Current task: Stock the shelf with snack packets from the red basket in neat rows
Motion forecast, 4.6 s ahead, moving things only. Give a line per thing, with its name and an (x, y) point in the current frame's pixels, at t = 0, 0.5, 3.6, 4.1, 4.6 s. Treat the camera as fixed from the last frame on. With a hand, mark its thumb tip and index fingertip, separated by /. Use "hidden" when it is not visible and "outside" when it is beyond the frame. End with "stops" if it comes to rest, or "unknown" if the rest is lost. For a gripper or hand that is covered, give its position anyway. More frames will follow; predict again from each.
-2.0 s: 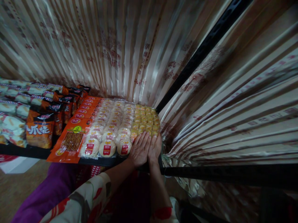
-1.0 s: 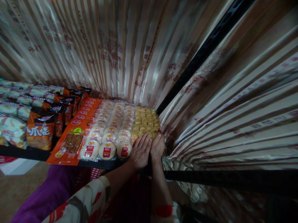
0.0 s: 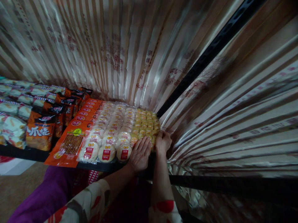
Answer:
right hand: (162, 131)/(160, 131) (162, 129)/(161, 125) unknown

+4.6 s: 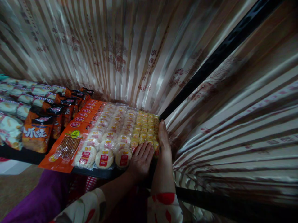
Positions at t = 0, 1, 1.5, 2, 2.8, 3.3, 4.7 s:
left hand: (149, 160)/(154, 149) (149, 160)/(154, 149) (149, 160)/(154, 149) (149, 159)/(154, 149) (149, 160)/(154, 149) (149, 160)/(154, 150) (149, 171)/(152, 161)

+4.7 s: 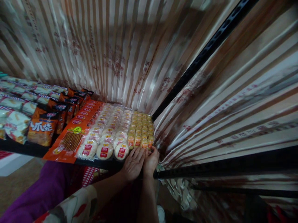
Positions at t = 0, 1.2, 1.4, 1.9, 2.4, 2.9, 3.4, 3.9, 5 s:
left hand: (142, 160)/(145, 152) (138, 164)/(142, 153) (138, 167)/(141, 156) (141, 170)/(142, 154) (134, 157)/(134, 147) (132, 155)/(134, 144) (132, 155)/(135, 144) (131, 154)/(133, 143) (141, 162)/(144, 153)

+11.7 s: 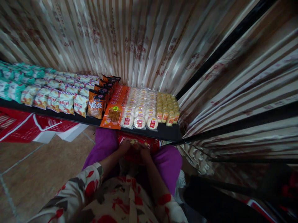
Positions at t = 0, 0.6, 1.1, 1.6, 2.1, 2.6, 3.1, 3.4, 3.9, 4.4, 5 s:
small yellow snack packet: (134, 142) (141, 148) (147, 145) (152, 143) (162, 135) (167, 133) (172, 131) (176, 128) (171, 124) (168, 122) (167, 120)
left hand: (131, 144)/(133, 142) (136, 148)/(138, 147) (146, 151)/(144, 150) (150, 149)/(150, 147) (158, 142)/(159, 141) (161, 138)/(163, 135) (163, 138)/(167, 132) (168, 137)/(173, 132) (171, 130)/(172, 129) (169, 128)/(170, 125) (168, 128)/(172, 125)
right hand: (137, 145)/(135, 143) (146, 145)/(144, 142) (149, 140)/(150, 137) (155, 137)/(156, 134) (162, 137)/(165, 134) (164, 136)/(167, 133) (170, 132)/(174, 129) (174, 129)/(179, 128) (170, 127)/(173, 123) (166, 125)/(170, 122) (167, 127)/(169, 122)

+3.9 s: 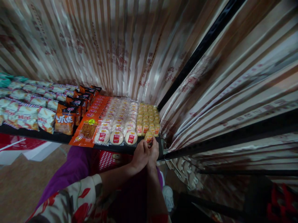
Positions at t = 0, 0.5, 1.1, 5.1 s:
small yellow snack packet: (149, 138) (146, 135) (146, 133) (157, 143)

